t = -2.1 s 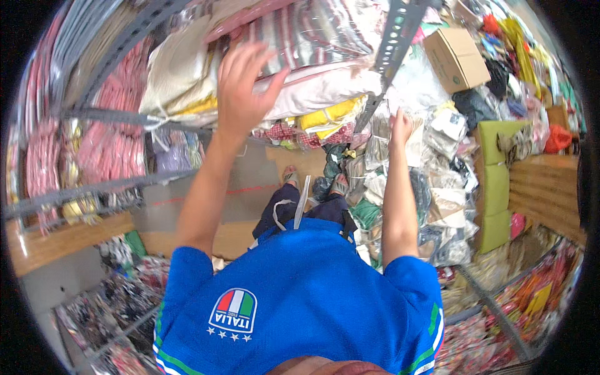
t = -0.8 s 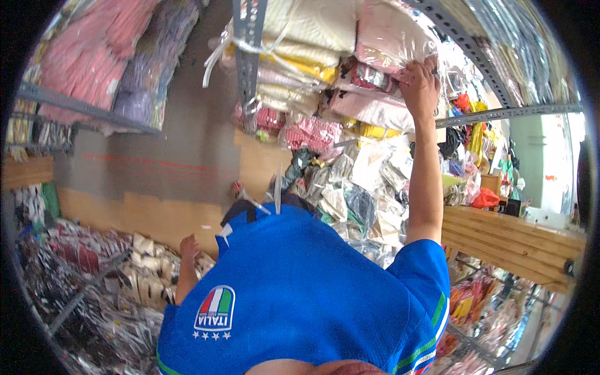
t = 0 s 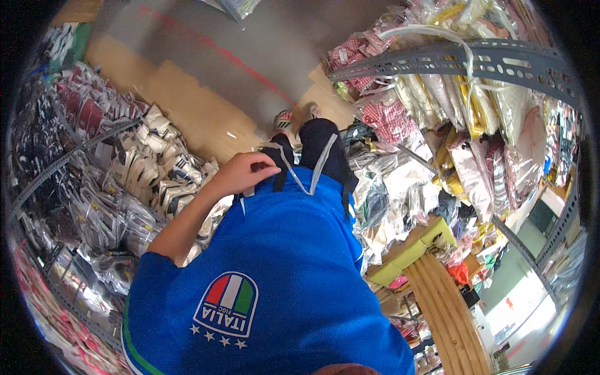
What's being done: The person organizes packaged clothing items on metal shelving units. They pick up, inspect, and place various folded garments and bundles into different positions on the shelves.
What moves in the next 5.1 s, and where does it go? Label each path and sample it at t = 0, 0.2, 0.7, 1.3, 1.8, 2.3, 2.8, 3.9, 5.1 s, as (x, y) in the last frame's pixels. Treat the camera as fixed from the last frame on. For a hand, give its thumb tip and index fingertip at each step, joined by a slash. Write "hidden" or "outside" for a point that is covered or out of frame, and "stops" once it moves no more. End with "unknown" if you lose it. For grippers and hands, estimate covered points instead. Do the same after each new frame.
black electronic box with cable: hidden hidden hidden hidden hidden hidden (294, 69) (315, 55) (299, 73)
left hand: (275, 172)/(273, 170) (287, 168)/(286, 164) (264, 137)/(264, 135) (157, 121)/(167, 112) (129, 165)/(137, 157) (131, 177)/(138, 170) (136, 71)/(139, 64) (255, 56)/(262, 51) (258, 77)/(264, 69)
right hand: (358, 186)/(358, 183) (362, 167)/(362, 165) (361, 160)/(364, 158) (316, 152)/(327, 148) (265, 108)/(268, 79) (226, 52)/(234, 28) (300, 14)/(296, 29) (309, 55)/(382, 43) (285, 84)/(308, 88)

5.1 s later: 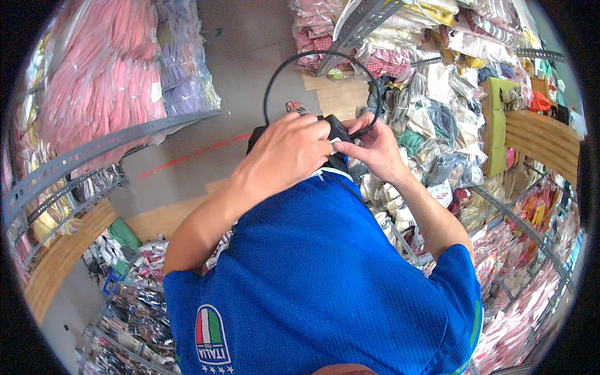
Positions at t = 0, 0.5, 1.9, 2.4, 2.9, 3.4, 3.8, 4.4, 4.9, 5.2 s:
left hand: (324, 163)/(322, 155) (325, 165)/(328, 153) (292, 143)/(299, 134) (301, 146)/(309, 129) (284, 144)/(286, 129) (286, 154)/(290, 138) (293, 147)/(300, 136) (293, 149)/(287, 126) (269, 154)/(263, 150) (274, 166)/(270, 165)
right hand: (339, 146)/(351, 132) (334, 145)/(344, 132) (363, 158)/(382, 159) (347, 143)/(339, 135) (333, 111)/(332, 120) (331, 124)/(335, 136) (321, 135)/(328, 138) (322, 123)/(320, 122) (313, 96)/(310, 100) (303, 118)/(303, 120)

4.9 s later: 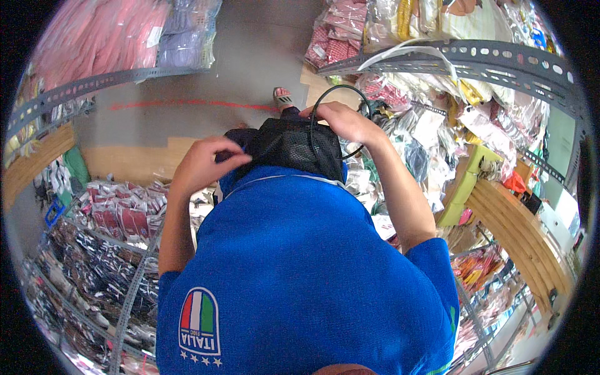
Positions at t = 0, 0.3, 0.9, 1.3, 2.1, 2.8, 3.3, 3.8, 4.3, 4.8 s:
left hand: (247, 160)/(242, 150) (248, 171)/(244, 167) (294, 217)/(294, 209) (280, 235)/(285, 226) (288, 49)/(286, 48) outside outside outside unknown
right hand: (312, 116)/(306, 115) (293, 133)/(291, 130) (316, 236)/(311, 225) (292, 271)/(287, 263) (413, 125)/(409, 122) (521, 105)/(528, 126) (524, 118)/(518, 117) (529, 116)/(519, 114) (536, 113)/(523, 108) (539, 121)/(524, 113)

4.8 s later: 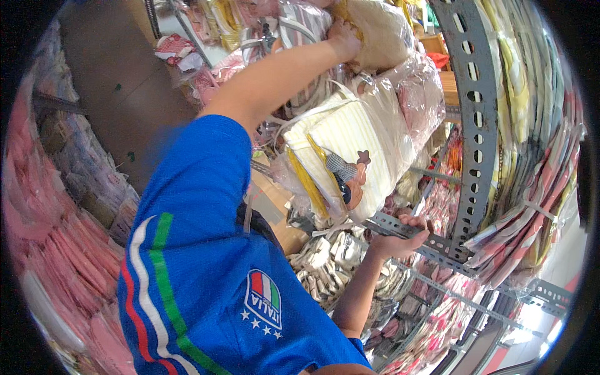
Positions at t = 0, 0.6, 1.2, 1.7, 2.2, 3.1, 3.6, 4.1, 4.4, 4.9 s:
cream cartoon-print item in plastic: (375, 34) (363, 35) (363, 35) (363, 35) (363, 35) (363, 35) (363, 35) (363, 35) (363, 35) (398, 36)
left hand: (355, 60)/(354, 42) (348, 62)/(340, 38) (375, 110)/(369, 100) (378, 213)/(380, 193) (417, 270)/(410, 235) (403, 291)/(369, 293) (387, 174)/(381, 177) (425, 58)/(424, 53) (392, 21)/(407, 21) (422, 25)/(413, 30)
right hand: (427, 235)/(418, 223) (418, 223)/(415, 219) (405, 212)/(415, 208) (394, 240)/(393, 234) (373, 208)/(372, 205) (403, 93)/(399, 92) (410, 91)/(406, 92) (411, 65)/(407, 65) (405, 42)/(400, 42) (399, 19)/(395, 21)

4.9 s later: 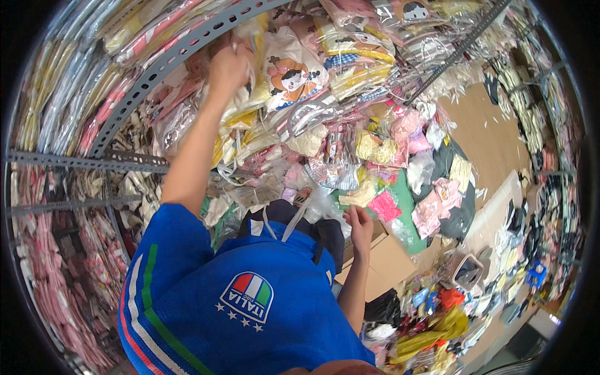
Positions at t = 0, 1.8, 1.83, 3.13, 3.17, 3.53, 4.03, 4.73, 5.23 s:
cream cartoon-print item in plastic: (241, 58) (268, 85) (261, 78) (253, 26) stops
striped cartoon-print item in plastic: (411, 15) (411, 15) (411, 15) (411, 15) (411, 15) (411, 15) (423, 51) (286, 70) (299, 78)
left hand: (244, 49)/(239, 50) (231, 70)/(242, 67) (220, 59)/(232, 58) (293, 78)/(278, 58) (295, 74)/(280, 54) outside/(359, 7) (411, 39)/(416, 40) (263, 72)/(242, 57) (310, 6)/(296, 8)
right hand: (352, 209)/(350, 208) (343, 90)/(341, 76) (338, 93)/(336, 79) (353, 233)/(355, 227) (354, 234)/(355, 228) (347, 256)/(349, 253) (345, 264)/(346, 262) (360, 250)/(362, 247) (347, 257)/(349, 256)

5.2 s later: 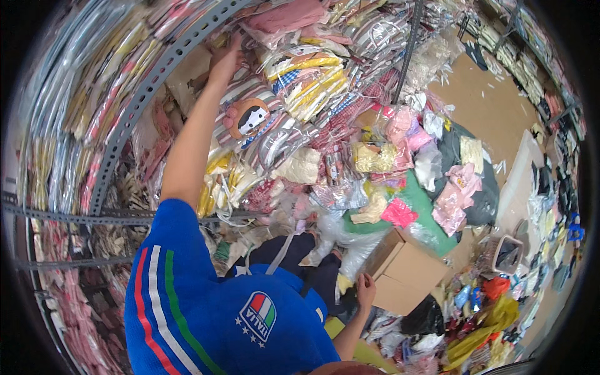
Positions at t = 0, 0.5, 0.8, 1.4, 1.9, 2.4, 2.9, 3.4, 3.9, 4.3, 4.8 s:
striped cartoon-print item in plastic: (239, 45) (279, 34) (297, 58) (312, 163) (228, 97) (237, 103) (229, 102) stops
pink item in plastic: (286, 19) (286, 19) (286, 19) (286, 19) (286, 19) (286, 19) (286, 19) (286, 19) (316, 15) (355, 73) (374, 105)
left hand: (239, 43)/(234, 48) (241, 34)/(249, 35) (262, 74)/(274, 74) (273, 163)/(282, 155) (214, 113)/(193, 100) (240, 103)/(223, 86) (250, 109)/(228, 92) (247, 35)/(246, 44) (280, 39)/(282, 43) (357, 121)/(350, 109) (334, 115)/(381, 136)
right hand: (361, 276)/(365, 275) (357, 281)/(361, 280) (378, 268)/(375, 266) (386, 228)/(390, 204) (379, 262)/(387, 254) (358, 266)/(367, 262) (370, 249)/(376, 246) (367, 182)/(370, 179) (396, 140)/(392, 136) (393, 115)/(400, 113) (379, 151)/(376, 135)

